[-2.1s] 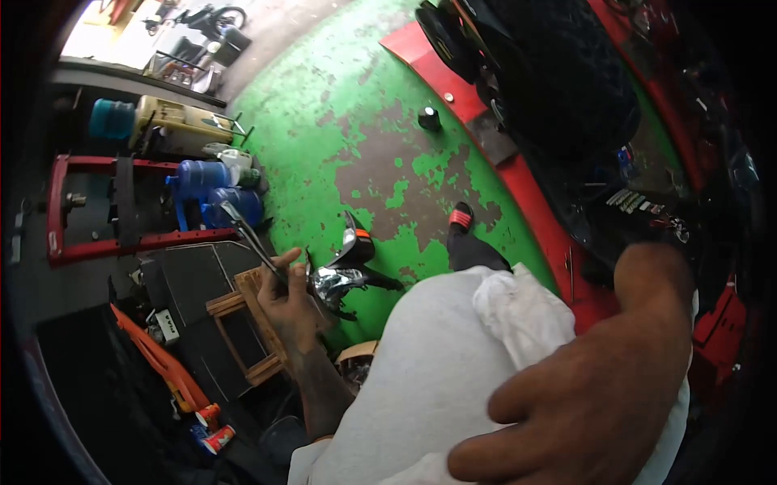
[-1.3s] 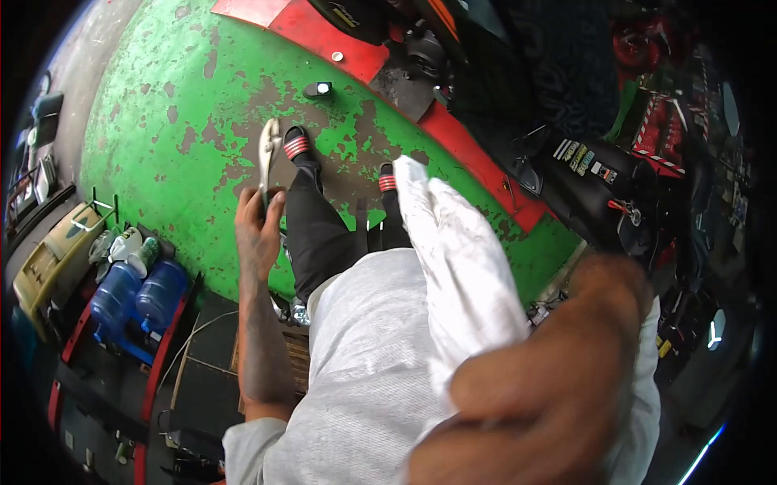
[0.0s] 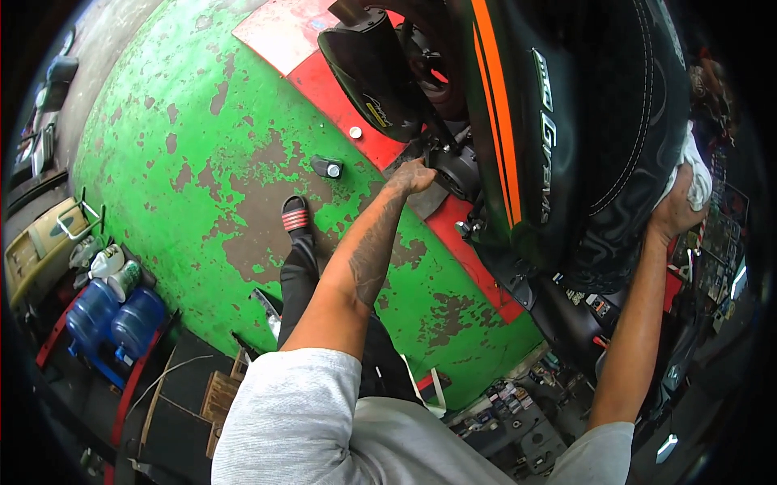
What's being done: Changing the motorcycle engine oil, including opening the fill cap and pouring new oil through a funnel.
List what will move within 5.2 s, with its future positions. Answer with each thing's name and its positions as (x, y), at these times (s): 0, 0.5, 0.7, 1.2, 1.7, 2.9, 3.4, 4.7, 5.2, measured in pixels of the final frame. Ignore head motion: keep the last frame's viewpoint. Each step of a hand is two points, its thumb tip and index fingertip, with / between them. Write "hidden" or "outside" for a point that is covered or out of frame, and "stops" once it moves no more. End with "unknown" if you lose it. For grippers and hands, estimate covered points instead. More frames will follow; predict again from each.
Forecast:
metal pliers with black handles: (425, 160) (389, 156) (405, 186) (431, 249) (435, 318) (423, 165) (417, 158) (372, 154) (389, 147)
white rag: (692, 172) (677, 153) (688, 173) (419, 321) (483, 372) (670, 209) (669, 219) (706, 273) (705, 253)
left hand: (436, 171)/(424, 163) (394, 176)/(390, 171) (403, 210)/(407, 207) (397, 331)/(392, 296) (366, 328)/(350, 310) (430, 192)/(419, 167) (430, 180)/(421, 160) (360, 174)/(357, 157) (382, 160)/(382, 150)
right hand: (686, 163)/(685, 153) (667, 144)/(669, 137) (692, 174)/(709, 174) (394, 311)/(388, 295) (467, 369)/(465, 350) (672, 185)/(671, 186) (674, 203)/(672, 202) (702, 251)/(710, 246) unknown

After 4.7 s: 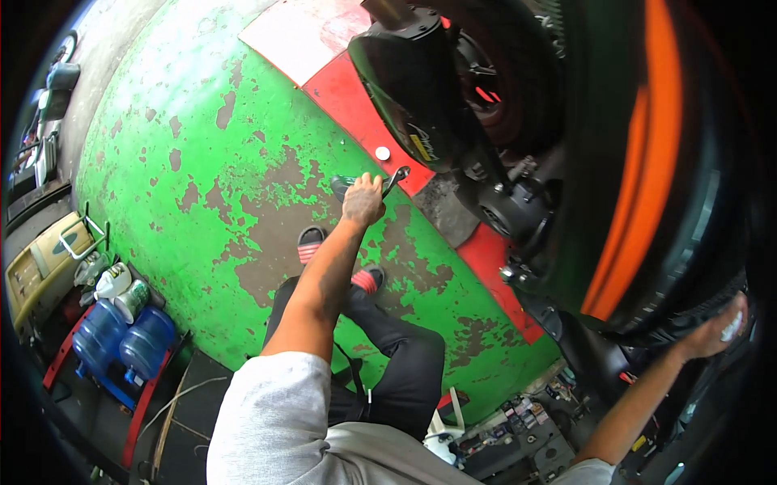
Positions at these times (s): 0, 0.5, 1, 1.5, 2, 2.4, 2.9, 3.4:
metal pliers with black handles: (393, 181) (412, 172) (411, 188) stops
white rag: (732, 327) (736, 314) (740, 296) (745, 274) (748, 267) (750, 265) hidden hidden
left hand: (379, 203)/(376, 184) (404, 186)/(403, 175) (465, 167)/(481, 164) (471, 153)/(463, 146) (463, 148)/(461, 136) (463, 146)/(462, 137) (459, 142)/(458, 137) (462, 151)/(463, 152)

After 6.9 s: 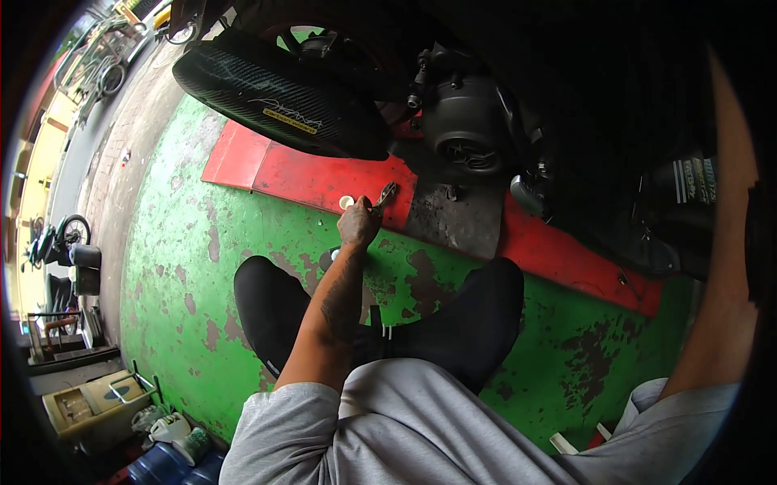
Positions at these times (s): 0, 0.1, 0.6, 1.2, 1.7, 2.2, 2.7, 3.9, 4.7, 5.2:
white rag: hidden hidden hidden (407, 286) hidden hidden hidden hidden (394, 349) (93, 277)
black engine oil bottle: (331, 258) (331, 258) (331, 258) (344, 267) (386, 274) (388, 278) (380, 277) (398, 281) (385, 284) (385, 284)
left hand: (380, 209)/(367, 206) (380, 209)/(368, 207) (357, 200)/(341, 208) (351, 260)/(346, 252) (388, 279)/(384, 267) (388, 287)/(379, 290) (379, 297)/(376, 275) (345, 283)/(331, 240) (349, 367)/(383, 385) (35, 293)/(58, 330)
right hand: outside (644, 3)/outside (700, 127)/(694, 117) (400, 280)/(401, 268) (381, 291)/(382, 254) (379, 293)/(380, 266) (381, 289)/(381, 265) (407, 287)/(397, 266) (402, 315)/(400, 327) (43, 231)/(68, 263)

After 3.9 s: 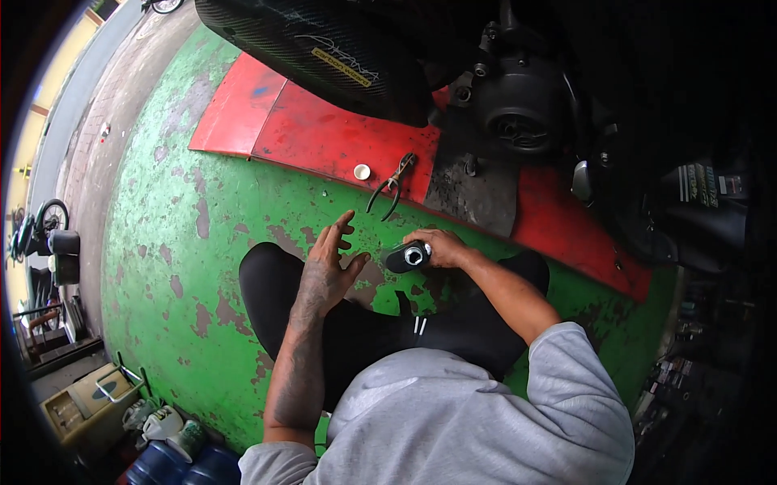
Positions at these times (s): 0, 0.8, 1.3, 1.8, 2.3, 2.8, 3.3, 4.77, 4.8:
white rag: hidden (438, 333) (61, 285) hidden hidden hidden hidden hidden hidden
left hand: (366, 261)/(352, 212) (398, 359)/(431, 373) unknown
right hand: (419, 263)/(409, 241) (441, 295)/(435, 308) unknown

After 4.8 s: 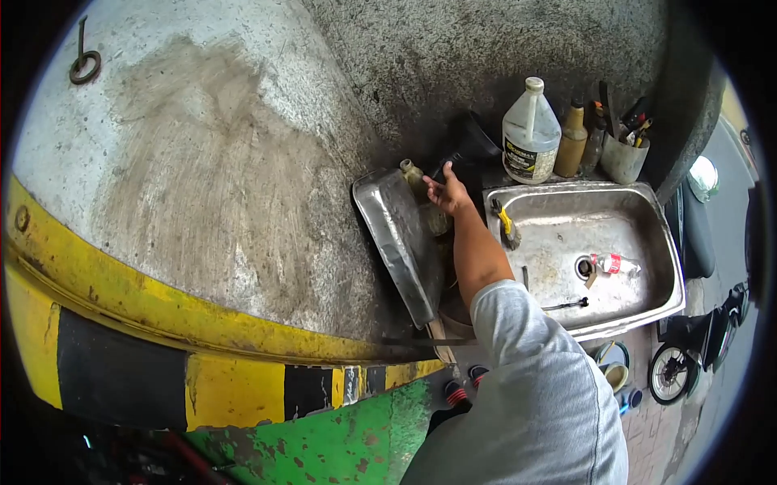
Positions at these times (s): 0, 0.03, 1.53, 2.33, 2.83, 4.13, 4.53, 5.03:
black funnel with long spout: (467, 143) (466, 142) (189, 423) (168, 451) (149, 443) (200, 473) outside outside
left hand: (367, 446)/(366, 447) (368, 447)/(367, 448) outside outside outside outside outside outside
right hand: (446, 160)/(436, 168) (446, 158)/(436, 167) (217, 445)/(217, 438) (183, 462)/(186, 463) (163, 457)/(165, 458) (201, 478)/(203, 482) (209, 482)/outside outside

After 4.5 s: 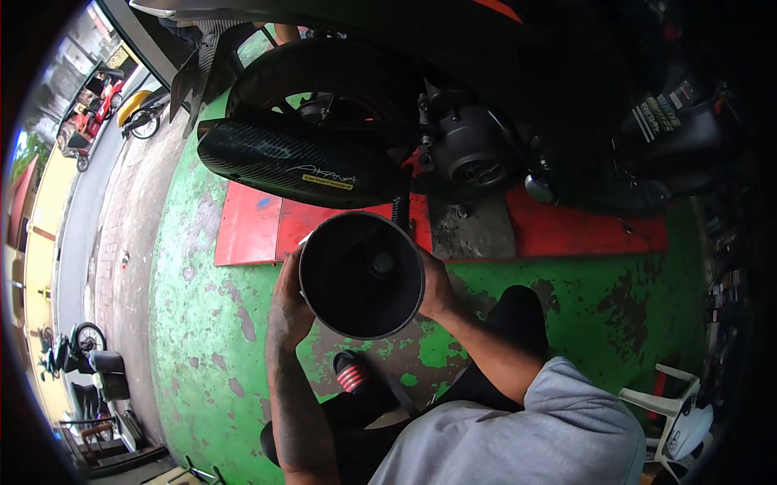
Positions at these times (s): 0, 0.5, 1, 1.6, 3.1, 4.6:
black engine oil bottle: (432, 306) (432, 306) (432, 306) (432, 306) (422, 306) (201, 222)
black funnel with long spout: (363, 274) (327, 262) (318, 202) (330, 144) (314, 159) (319, 122)
left hand: (333, 283)/(316, 244) (284, 290)/(262, 262) (277, 274)/(255, 243) (281, 274)/(265, 245) (427, 322)/(416, 304) (192, 230)/(164, 145)
right hand: (392, 275)/(396, 241) (382, 246)/(389, 213) (371, 221)/(378, 185) (377, 181)/(390, 148) (374, 183)/(375, 145) (367, 172)/(373, 137)

